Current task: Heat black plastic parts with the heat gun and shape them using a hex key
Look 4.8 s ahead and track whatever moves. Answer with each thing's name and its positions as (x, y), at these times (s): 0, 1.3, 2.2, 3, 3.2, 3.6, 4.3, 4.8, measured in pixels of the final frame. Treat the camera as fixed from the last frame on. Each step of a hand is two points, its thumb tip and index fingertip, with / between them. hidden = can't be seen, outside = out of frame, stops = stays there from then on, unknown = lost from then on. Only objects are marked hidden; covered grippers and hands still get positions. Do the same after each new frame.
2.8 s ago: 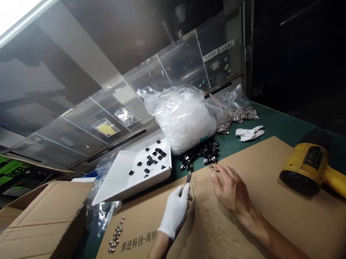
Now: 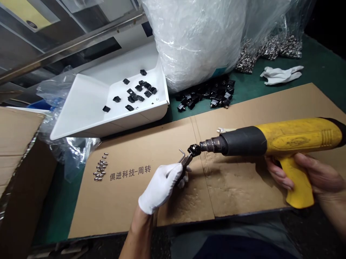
yellow heat gun: (278, 140) (277, 140) (277, 141) (279, 141) (278, 141) (271, 143) (277, 142) (278, 142)
small black plastic part: (195, 150) (195, 152) (195, 152) (197, 153) (197, 153) (195, 155) (198, 157) (199, 157)
left hand: (182, 167)/(189, 176) (182, 168)/(188, 178) (182, 167)/(189, 177) (184, 168)/(190, 179) (184, 169)/(187, 182) (182, 171)/(179, 189) (184, 172)/(180, 190) (186, 172)/(182, 189)
right hand: (294, 155)/(271, 161) (293, 156)/(269, 159) (293, 156)/(270, 159) (299, 157)/(272, 159) (299, 157)/(272, 159) (296, 158)/(270, 160) (303, 152)/(277, 160) (303, 151)/(276, 158)

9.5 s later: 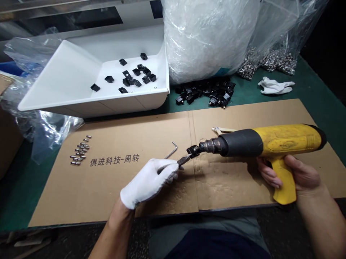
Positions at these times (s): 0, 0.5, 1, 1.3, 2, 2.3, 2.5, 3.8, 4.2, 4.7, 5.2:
yellow heat gun: (269, 142) (270, 142) (271, 142) (272, 142) (273, 142) (273, 141) (273, 142) (279, 146) (277, 147) stops
black and red pliers: (181, 162) (182, 161) (183, 161) (184, 161) (184, 162) (184, 162) (184, 162) (178, 182) (180, 182) (182, 183) (182, 186)
small black plastic part: (194, 151) (194, 151) (195, 150) (196, 150) (196, 149) (196, 149) (196, 150) (189, 170) (190, 170) (192, 172) (192, 174)
left hand: (178, 167)/(172, 183) (180, 165)/(174, 183) (182, 165)/(175, 182) (183, 165)/(177, 182) (183, 163)/(179, 181) (182, 163)/(180, 180) (182, 163)/(181, 179) (175, 174)/(189, 200) (176, 175)/(189, 200) (177, 176)/(185, 204) (178, 176)/(184, 205)
right hand: (288, 158)/(264, 161) (287, 157)/(263, 159) (288, 157)/(262, 158) (289, 157)/(263, 158) (290, 157)/(262, 157) (290, 157)/(262, 156) (291, 158)/(263, 157) (299, 162)/(288, 182) (297, 161)/(286, 183) (296, 161)/(286, 183) (293, 161)/(282, 183)

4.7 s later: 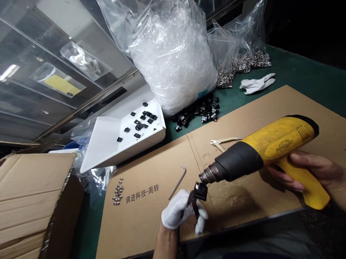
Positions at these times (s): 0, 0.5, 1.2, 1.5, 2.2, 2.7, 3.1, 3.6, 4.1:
yellow heat gun: (268, 147) (268, 146) (267, 147) (273, 137) stops
black and red pliers: (194, 204) (194, 206) (196, 206) (193, 189) (199, 178) (201, 179) (200, 179) (200, 179) (201, 176)
small black plastic part: (201, 191) (201, 193) (203, 196) (196, 168) (196, 162) (199, 161) stops
left hand: (186, 198)/(202, 224) (187, 198)/(202, 225) (190, 199)/(200, 230) (192, 188)/(203, 194) (202, 180)/(200, 173) (205, 180)/(202, 172) (204, 180)/(201, 173) (204, 180)/(201, 173) (205, 177)/(199, 172)
right hand: (290, 158)/(290, 182) (290, 157)/(289, 183) (293, 158)/(286, 180) (291, 151)/(273, 160) (295, 149)/(274, 158) (296, 149)/(273, 160) (294, 150)/(271, 158) (294, 150)/(274, 160) (297, 149)/(275, 160)

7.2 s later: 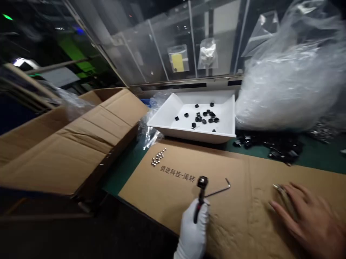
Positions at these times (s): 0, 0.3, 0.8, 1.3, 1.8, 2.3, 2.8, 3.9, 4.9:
black and red pliers: (200, 201) (192, 193) (201, 212) (216, 224) (223, 228) (227, 232) (231, 232) (235, 230) (233, 248)
small black plastic part: (202, 182) (193, 174) (205, 194) (228, 208) (237, 215) (242, 220) (246, 220) (247, 217) (234, 226)
metal hex key: (218, 191) (215, 191) (222, 191) (259, 205) (263, 214) (264, 219) (266, 219) (267, 218) (249, 226)
left hand: (205, 204)/(209, 207) (199, 195)/(201, 195) (202, 218)/(209, 223) (222, 233)/(223, 226) (228, 237)/(229, 229) (235, 240)/(231, 251) (237, 237)/(235, 256) (239, 236)/(235, 256) (234, 249)/outside
right hand: (276, 204)/(282, 190) (226, 197)/(223, 194) (231, 196)/(226, 191) (267, 219)/(258, 206) (281, 236)/(266, 213) (281, 240)/(266, 216) (281, 233)/(264, 214) (281, 230)/(264, 214) (253, 232)/(244, 220)

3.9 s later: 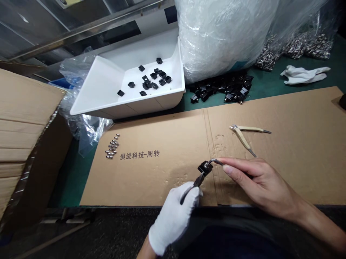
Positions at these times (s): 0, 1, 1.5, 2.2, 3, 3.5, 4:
black and red pliers: (196, 184) (200, 195) (201, 195) (200, 192) (203, 197) stops
small black plastic part: (205, 168) (200, 178) (200, 177) (202, 178) (204, 178) (206, 180) (209, 180)
metal hex key: (219, 163) (208, 172) (206, 173) (206, 168) (209, 170) (212, 168) (211, 164)
left hand: (198, 188)/(198, 204) (200, 196)/(212, 213) (199, 194)/(216, 211) (201, 196)/(209, 216) (202, 197)/(215, 208) (205, 196)/(215, 213) (205, 200)/(207, 212)
right hand: (227, 169)/(214, 161) (211, 178)/(205, 171) (211, 182)/(205, 172) (209, 169)/(201, 174) (211, 171)/(205, 176) (216, 169)/(211, 174) (215, 168)/(213, 174)

